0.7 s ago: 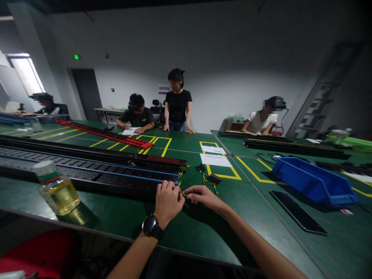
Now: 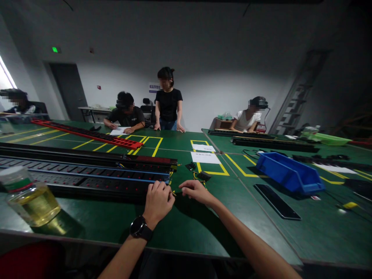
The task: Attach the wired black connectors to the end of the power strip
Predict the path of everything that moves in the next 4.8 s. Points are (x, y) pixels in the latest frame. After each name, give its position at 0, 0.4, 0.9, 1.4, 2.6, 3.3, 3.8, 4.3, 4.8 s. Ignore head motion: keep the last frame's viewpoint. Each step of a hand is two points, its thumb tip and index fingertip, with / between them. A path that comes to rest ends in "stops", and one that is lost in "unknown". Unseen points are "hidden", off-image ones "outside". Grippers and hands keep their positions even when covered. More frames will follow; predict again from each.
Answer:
right hand: (182, 190)/(178, 188) (211, 174)/(209, 173) (204, 179)/(200, 177) (203, 183)/(200, 181) (205, 179)/(203, 172) (209, 175)/(208, 173) (212, 172)/(212, 173) stops

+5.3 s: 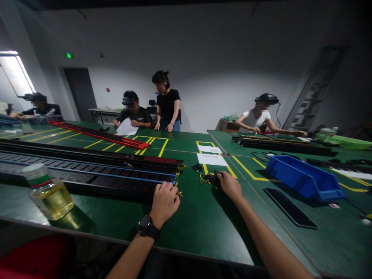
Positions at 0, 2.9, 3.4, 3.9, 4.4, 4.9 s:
black connector with grey metal plate: (216, 179) hidden hidden (228, 174) (227, 172) (224, 176)

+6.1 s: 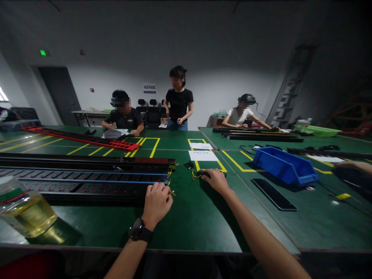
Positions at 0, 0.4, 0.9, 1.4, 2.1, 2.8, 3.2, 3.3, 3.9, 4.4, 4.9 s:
black connector with grey metal plate: (205, 174) (205, 174) (213, 165) (227, 165) (219, 171) stops
right hand: (203, 176)/(201, 173) (206, 174)/(204, 171) (217, 163)/(214, 167) (231, 162)/(227, 166) (220, 166)/(220, 172) (221, 173)/(221, 170) (223, 173)/(222, 172) stops

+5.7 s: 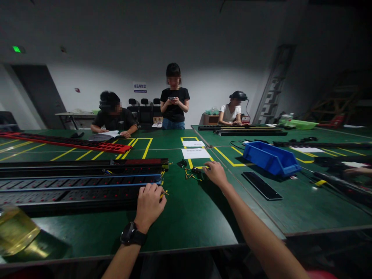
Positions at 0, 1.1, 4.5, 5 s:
black connector with yellow wires: (201, 171) (173, 198) (168, 195) (167, 196)
right hand: (205, 167)/(205, 166) (175, 198)/(177, 193) (168, 195)/(170, 192) (168, 195)/(170, 193)

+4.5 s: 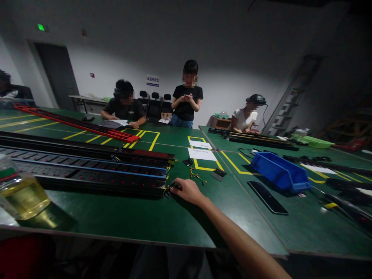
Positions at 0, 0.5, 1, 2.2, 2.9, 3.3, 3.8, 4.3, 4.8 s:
black connector with yellow wires: (194, 175) (194, 175) (196, 170) (187, 166) (189, 167) (185, 170) (180, 174) stops
right hand: (171, 189)/(174, 188) (172, 189)/(174, 188) (195, 170)/(194, 167) (187, 168)/(182, 165) (186, 166)/(186, 162) (182, 169)/(181, 169) (179, 174)/(178, 175) stops

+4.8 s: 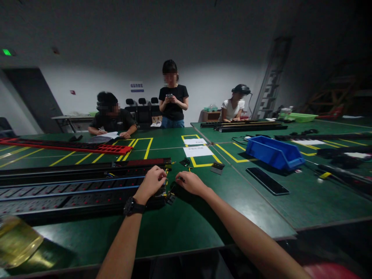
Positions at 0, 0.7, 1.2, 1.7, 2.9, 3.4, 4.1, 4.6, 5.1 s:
black connector with grey metal plate: (217, 168) (217, 168) (217, 168) (217, 168) (216, 164) (217, 158) (215, 169) stops
black connector with yellow wires: (177, 180) (177, 179) (177, 180) (179, 178) (190, 172) (190, 172) (183, 176) (173, 182) (172, 184)
right hand: (177, 180)/(176, 181) (178, 181)/(176, 181) (178, 181)/(176, 181) (180, 175)/(180, 176) (214, 165)/(215, 164) (220, 155)/(220, 157) (186, 170)/(184, 172) (180, 178)/(178, 178) (177, 182)/(175, 181)

